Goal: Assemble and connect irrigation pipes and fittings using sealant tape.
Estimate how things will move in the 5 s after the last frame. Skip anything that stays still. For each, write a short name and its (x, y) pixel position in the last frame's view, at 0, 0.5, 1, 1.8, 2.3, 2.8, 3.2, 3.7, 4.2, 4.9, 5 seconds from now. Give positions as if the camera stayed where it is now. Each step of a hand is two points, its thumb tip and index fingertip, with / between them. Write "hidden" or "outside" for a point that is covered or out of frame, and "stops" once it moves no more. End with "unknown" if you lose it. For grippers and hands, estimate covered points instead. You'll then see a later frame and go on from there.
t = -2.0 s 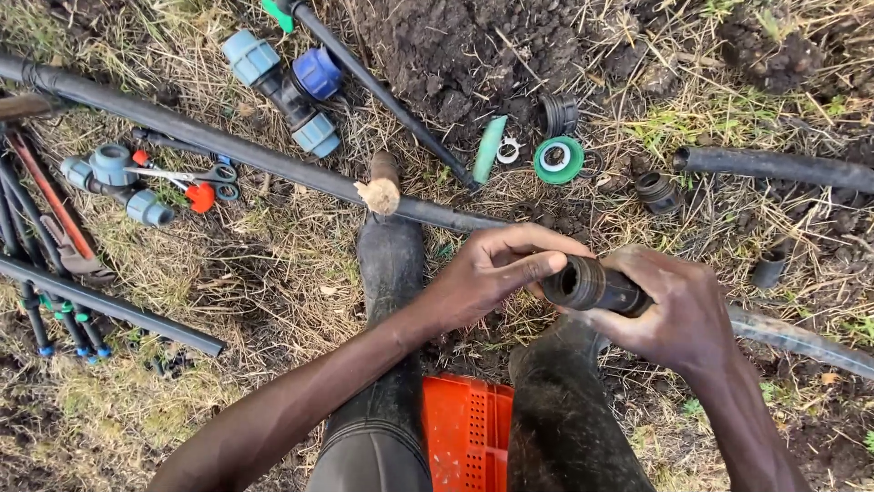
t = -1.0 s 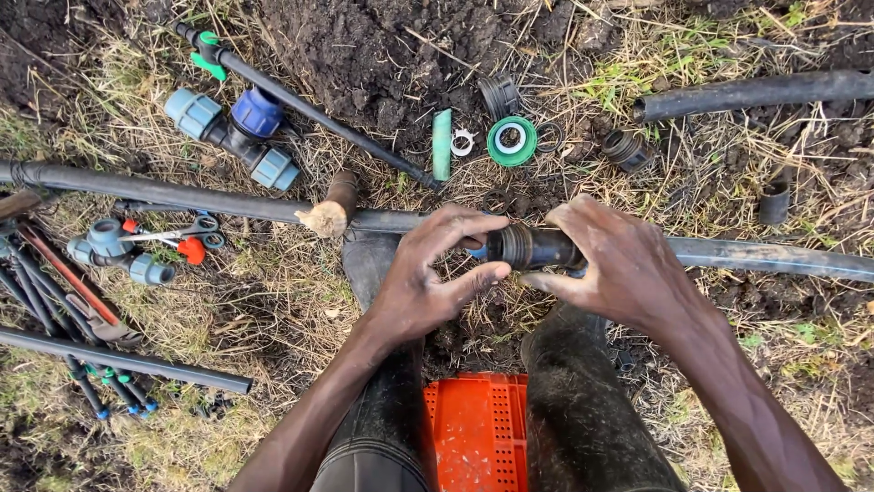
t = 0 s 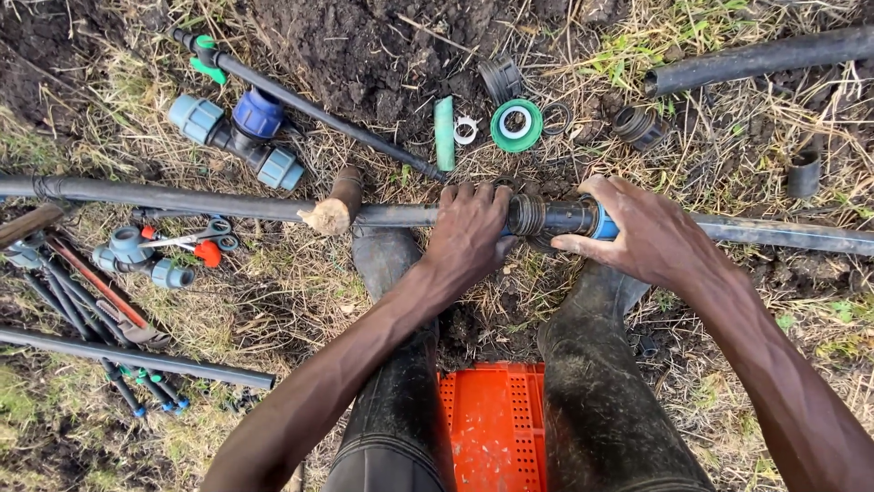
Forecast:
black threaded tee fitting: (553, 217) (572, 177) (560, 176) stops
blue compression nut: (507, 230) (511, 220) (510, 221) (504, 212) (485, 220) (484, 218) (468, 217) (480, 217) (477, 219) (445, 217) (442, 215)
black pipe with blue stripe: (778, 234) (801, 213) (795, 209) (738, 198) stops
long dark grey pipe: (205, 204) (205, 204) (205, 204) (205, 201) (211, 209) (200, 204) (187, 202) (202, 206) (193, 202) (199, 194) (205, 207)
left hand: (515, 240)/(503, 185) (506, 246)/(521, 175) (497, 248)/(522, 193) (445, 239)/(442, 213) (428, 220)/(431, 222) (410, 216)/(432, 217) (424, 218)/(438, 213) (439, 225)/(445, 224) (409, 232)/(430, 210) (421, 232)/(434, 205) (427, 234)/(426, 203)
right hand: (561, 246)/(584, 190) (591, 209)/(615, 163) (576, 201)/(612, 151) (495, 218)/(502, 205) (487, 214)/(484, 201) (477, 208)/(481, 213) (471, 198)/(464, 203) (506, 235)/(499, 220) (499, 237)/(484, 206) (507, 261)/(507, 226) (556, 232)/(560, 218)

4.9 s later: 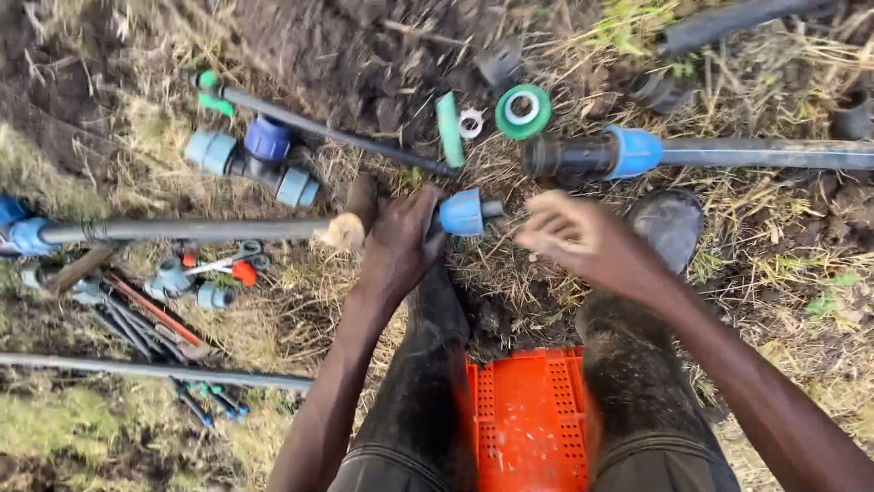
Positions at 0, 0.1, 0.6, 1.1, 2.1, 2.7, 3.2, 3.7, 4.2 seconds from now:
black threaded tee fitting: (571, 159) (571, 159) (571, 205) (561, 208) (524, 220) (518, 218) (524, 219) (521, 222) (516, 217)
blue compression nut: (462, 213) (458, 213) (451, 219) (447, 221) (451, 228) (468, 219) (469, 222) (473, 227) (468, 219)
black pipe with blue stripe: (765, 153) (765, 153) (796, 174) (809, 203) (803, 178) (778, 173) (810, 185) (829, 181) (792, 177)
long dark grey pipe: (232, 230) (231, 242) (209, 252) (211, 253) (213, 261) (254, 242) (260, 245) (260, 251) (264, 244)
left hand: (441, 232)/(448, 203) (446, 234)/(440, 204) (450, 243)/(429, 199) (450, 247)/(429, 211) (456, 252)/(438, 219) (472, 249)/(479, 205) (464, 254)/(477, 200) (471, 241)/(475, 184) (484, 255)/(479, 208)
right hand: (529, 250)/(525, 213) (575, 212)/(578, 196) (654, 217)/(655, 176) (636, 234)/(644, 183) (604, 228)/(597, 179) (559, 239)/(575, 187) (570, 227)/(576, 190) (573, 222)/(575, 193) (558, 227)/(552, 176)

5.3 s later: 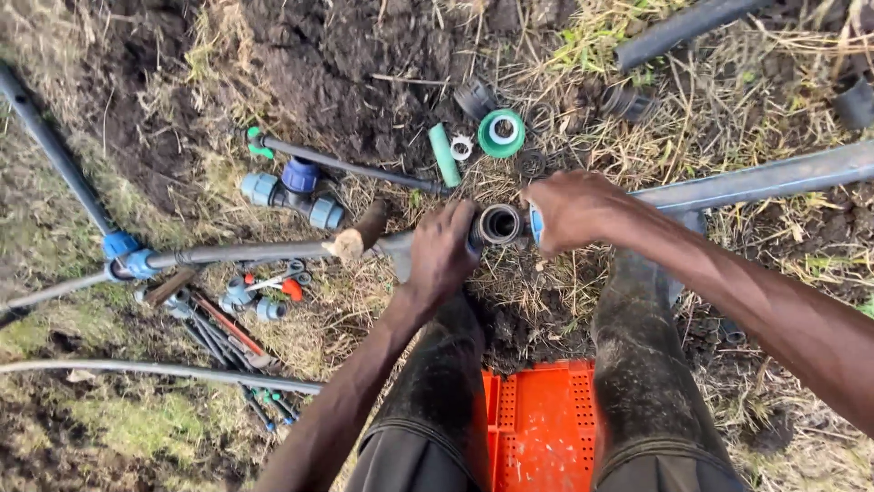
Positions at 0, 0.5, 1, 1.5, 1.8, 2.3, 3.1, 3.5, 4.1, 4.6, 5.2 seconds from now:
black threaded tee fitting: (501, 224) (500, 229) (499, 223) (503, 228) (495, 235) (505, 232) (504, 235) (503, 230) (500, 235) (531, 226) (581, 235)
blue compression nut: (471, 230) (461, 236) (455, 232) (462, 236) (461, 239) (469, 243) (464, 237) (453, 232) (463, 237) (451, 230) (446, 227)
black pipe with blue stripe: (751, 182) (698, 199) (688, 196) (712, 207) (685, 217) (720, 182) (709, 193) (694, 182) (689, 180) (677, 180) (730, 184)
left hand: (474, 235)/(480, 215) (474, 264)/(470, 223) (461, 267)/(459, 217) (459, 248)/(458, 220) (465, 273)/(471, 223) (478, 242)/(466, 217) (461, 244)/(460, 209) (462, 261)/(464, 211) (455, 249)/(465, 209) (450, 253)/(459, 232) (491, 236)/(480, 196)
right hand: (558, 254)/(535, 205) (555, 235)/(529, 199) (532, 256)/(535, 188) (551, 258)/(535, 203) (558, 242)/(534, 218) (541, 260)/(527, 214) (553, 252)/(529, 207) (551, 252)/(529, 190) (547, 256)/(514, 201) (566, 203)/(559, 200) (632, 233)/(600, 195)

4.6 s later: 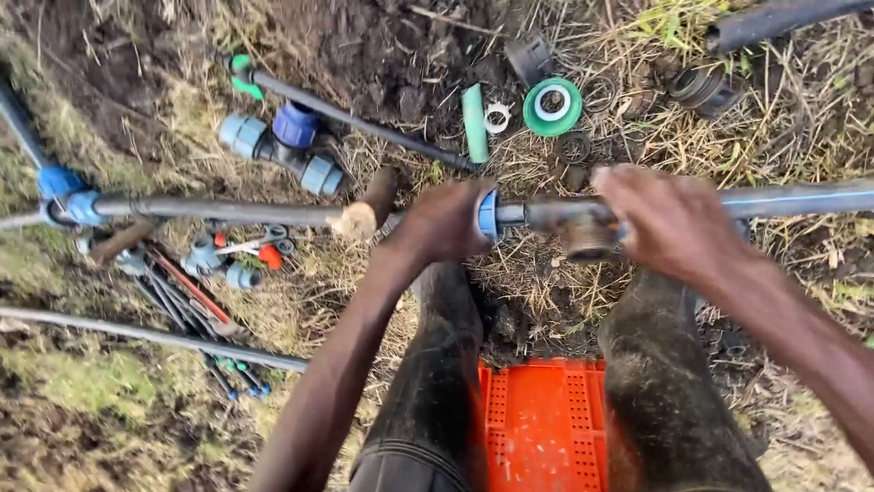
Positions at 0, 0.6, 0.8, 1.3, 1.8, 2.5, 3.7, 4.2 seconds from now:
black threaded tee fitting: (576, 223) (626, 239) (620, 249) (643, 305) (630, 271) (557, 265) (580, 227) (580, 227)
black pipe with blue stripe: (795, 200) (838, 209) (839, 219) outside (842, 246) (693, 246) (809, 196) (809, 196)
scissors with teal-grey handles: (259, 245) (259, 245) (259, 245) (259, 245) (259, 245) (259, 245) (484, 342) (632, 272)
left hand: (480, 243)/(494, 221) (544, 234)/(540, 186) (593, 291)/(579, 204) (592, 347)/(603, 275) (593, 311)/(598, 239) (523, 298)/(526, 253) (491, 357)/(503, 336) (597, 236)/(623, 200)
right hand: (623, 202)/(616, 198) (685, 243)/(657, 197) (673, 256)/(646, 203) (702, 326)/(667, 244) (683, 299)/(656, 227) (607, 287)/(579, 219) (506, 395)/(502, 304) (640, 283)/(629, 289)

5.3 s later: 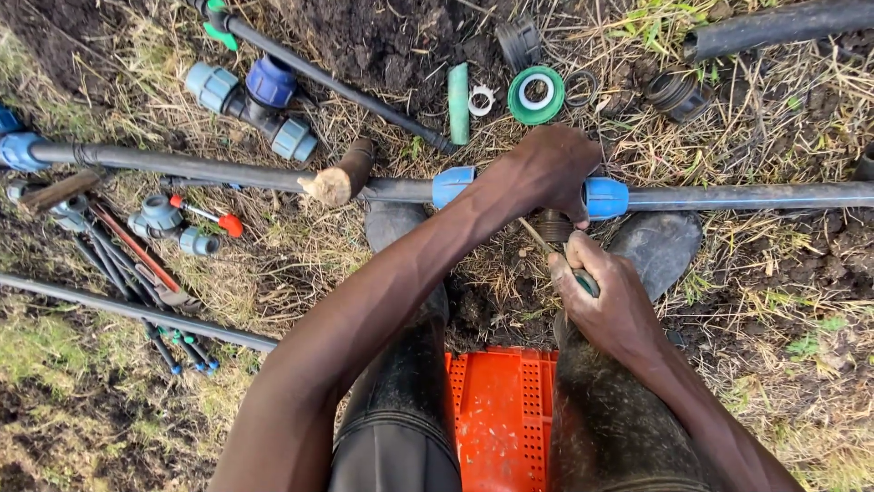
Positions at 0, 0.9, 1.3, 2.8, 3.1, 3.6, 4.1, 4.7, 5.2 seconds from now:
black threaded tee fitting: (553, 219) (560, 215) (634, 199) (634, 199) (634, 199) (631, 201) (558, 242) (510, 239) (523, 228)
blue compression nut: (452, 186) (452, 186) (452, 186) (673, 167) (554, 217) (527, 201) (483, 198) (444, 206) (461, 197)
black pipe with blue stripe: (751, 197) (751, 197) (751, 197) (751, 197) (751, 197) outside (825, 235) (633, 258) (638, 290)
scissors with teal-grey handles: (560, 260) (561, 256) (683, 177) (692, 146) stops
left hand: (579, 219)/(572, 182) (579, 219)/(581, 174) (493, 216)/(497, 176) (423, 198)/(433, 177) (567, 220)/(581, 170) (508, 171)/(551, 174) (512, 195)/(516, 183) (449, 194)/(462, 178) (467, 192)/(487, 172)
right hand: (553, 260)/(573, 284) (557, 264)/(561, 274) (652, 211)/(720, 157) (626, 202)/(642, 163) (578, 186)/(521, 210) (736, 220)/(734, 201) (660, 263)/(668, 204) (608, 289)/(637, 238) (599, 317)/(610, 255)

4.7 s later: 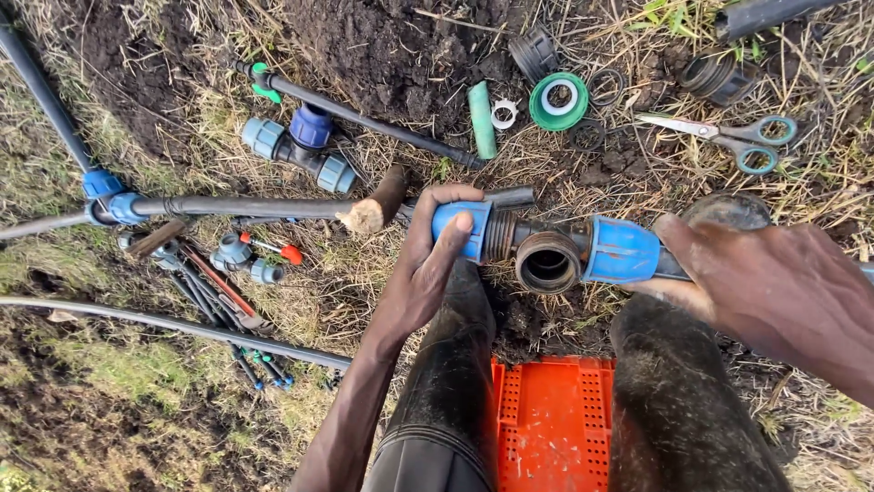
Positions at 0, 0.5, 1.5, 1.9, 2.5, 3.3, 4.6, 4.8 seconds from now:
black threaded tee fitting: (542, 250) (553, 239) (529, 271) (537, 266) (541, 259) (749, 175) (614, 221) (626, 220)
blue compression nut: (462, 230) (477, 221) (461, 237) (469, 249) (477, 229) (600, 179) (604, 153) (604, 153)
black pipe with blue stripe: (676, 262) (691, 295) (665, 315) (678, 331) (680, 329) (840, 281) (695, 324) (713, 312)
left hand: (462, 219)/(479, 200) (476, 218)/(499, 193) (465, 209)/(492, 211) (469, 221)/(493, 225) (482, 198)/(505, 208) (599, 168)/(620, 151) (544, 134)/(601, 129) (579, 157)/(607, 165)
right hand: (653, 296)/(682, 238) (643, 327)/(653, 259) (625, 350)/(669, 271) (606, 349)/(627, 324) (613, 353)/(631, 293) (766, 276)/(793, 270) (632, 312)/(645, 291) (648, 309)/(655, 282)

